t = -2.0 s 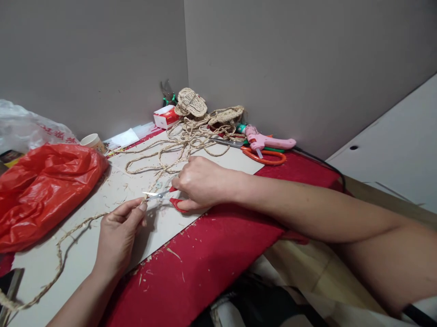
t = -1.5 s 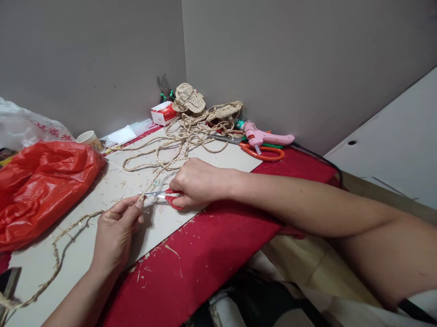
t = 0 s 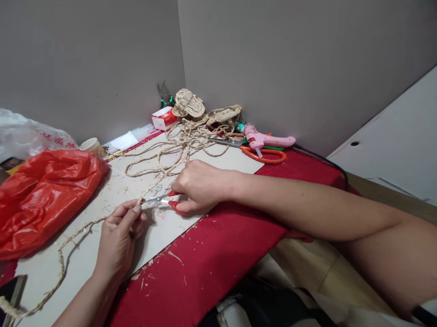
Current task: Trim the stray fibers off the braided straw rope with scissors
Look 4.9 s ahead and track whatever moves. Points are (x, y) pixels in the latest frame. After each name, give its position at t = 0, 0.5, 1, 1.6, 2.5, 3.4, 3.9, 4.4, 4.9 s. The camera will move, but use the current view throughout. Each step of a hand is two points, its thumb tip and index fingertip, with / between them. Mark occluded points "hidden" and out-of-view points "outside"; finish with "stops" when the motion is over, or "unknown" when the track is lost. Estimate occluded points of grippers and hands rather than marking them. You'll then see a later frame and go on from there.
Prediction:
small red-handled scissors: (164, 199) (160, 200) (161, 202) (169, 189) (166, 192) (161, 184) (160, 192) stops
braided straw rope: (147, 192) (146, 195) (145, 194) (142, 193) (132, 189) (139, 191) (142, 191) stops
right hand: (175, 203)/(184, 196) (172, 202)/(181, 197) (173, 208)/(181, 196) (174, 190)/(183, 189) (176, 200)/(191, 195) (171, 188)/(180, 187) (169, 200)/(176, 189) (169, 202)/(180, 195) (173, 199)/(182, 197)

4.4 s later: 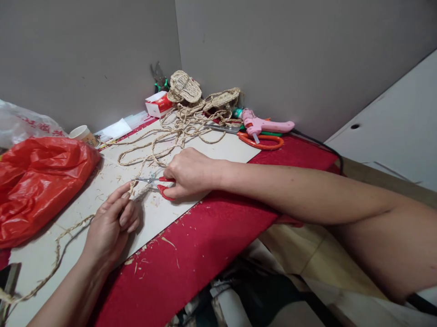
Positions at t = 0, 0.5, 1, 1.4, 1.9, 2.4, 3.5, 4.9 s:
right hand: (164, 190)/(175, 183) (167, 188)/(177, 186) (166, 190)/(179, 184) (168, 186)/(179, 186) (167, 193)/(177, 183) (164, 195)/(177, 189) (163, 185)/(180, 182) (158, 184)/(173, 182)

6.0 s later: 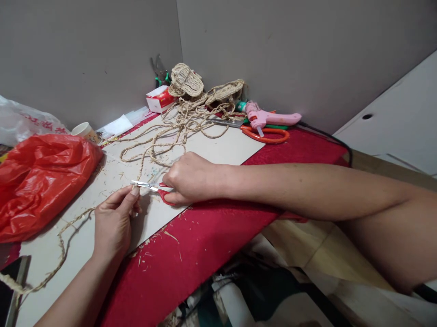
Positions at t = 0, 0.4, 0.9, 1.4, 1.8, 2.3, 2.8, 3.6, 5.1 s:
small red-handled scissors: (155, 187) (155, 187) (156, 186) (163, 125) (145, 164) (155, 132) (174, 85) (148, 115) (148, 176)
braided straw rope: (139, 177) (138, 178) (141, 175) (148, 173) (154, 188) (159, 171) (158, 158) (175, 164) (137, 167)
left hand: (139, 189)/(136, 188) (140, 189)/(137, 189) (142, 188)/(140, 190) (145, 192)/(142, 191) (152, 200)/(153, 196) (145, 202)/(148, 194) (131, 195)/(140, 186) (121, 196)/(111, 176) (132, 185)/(131, 184)
right hand: (164, 194)/(173, 187) (165, 193)/(174, 187) (166, 191)/(173, 189) (152, 139)/(168, 151) (152, 174)/(157, 174) (164, 140)/(168, 144) (185, 92)/(185, 100) (157, 132)/(166, 140) (161, 181)/(170, 174)

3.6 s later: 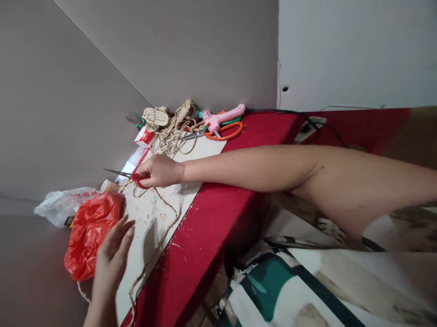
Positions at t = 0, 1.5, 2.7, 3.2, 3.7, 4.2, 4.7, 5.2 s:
small red-handled scissors: (131, 176) (149, 210) (156, 209) (156, 209) (157, 207) (155, 201) (142, 198) (145, 196)
braided straw rope: (161, 196) (142, 206) (144, 206) (145, 205) (148, 204) (149, 209) (162, 212) (164, 210)
left hand: (135, 231)/(129, 219) (143, 219)/(142, 219) (150, 220)/(144, 216) (152, 220)/(146, 215) (155, 219)/(148, 215) (153, 219)/(149, 213) (162, 222)/(161, 214) (160, 222)/(163, 219)
right hand: (141, 182)/(149, 184) (158, 211)/(165, 202) (163, 213)/(169, 203) (164, 210)/(167, 202) (164, 211)/(169, 200) (162, 204)/(168, 198) (147, 203)/(155, 200) (153, 199)/(160, 199)

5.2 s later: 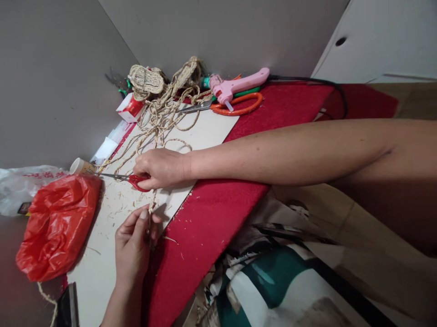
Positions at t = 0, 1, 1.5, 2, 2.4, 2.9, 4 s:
small red-handled scissors: (128, 179) (134, 192) (147, 201) (135, 181) (127, 156) (128, 143) (113, 154)
braided straw rope: (153, 197) (132, 201) (136, 197) (136, 201) (141, 191) (145, 188) (137, 189)
left hand: (148, 211)/(150, 208) (131, 207)/(133, 204) (132, 208)/(132, 209) (132, 208)/(137, 209) (145, 213)/(149, 201) (149, 215)/(152, 204) (140, 207)/(148, 201)
right hand: (138, 183)/(148, 184) (143, 192)/(152, 186) (156, 202)/(162, 190) (140, 191)/(156, 189) (117, 175)/(137, 173) (115, 157)/(137, 157) (91, 153)/(121, 157)

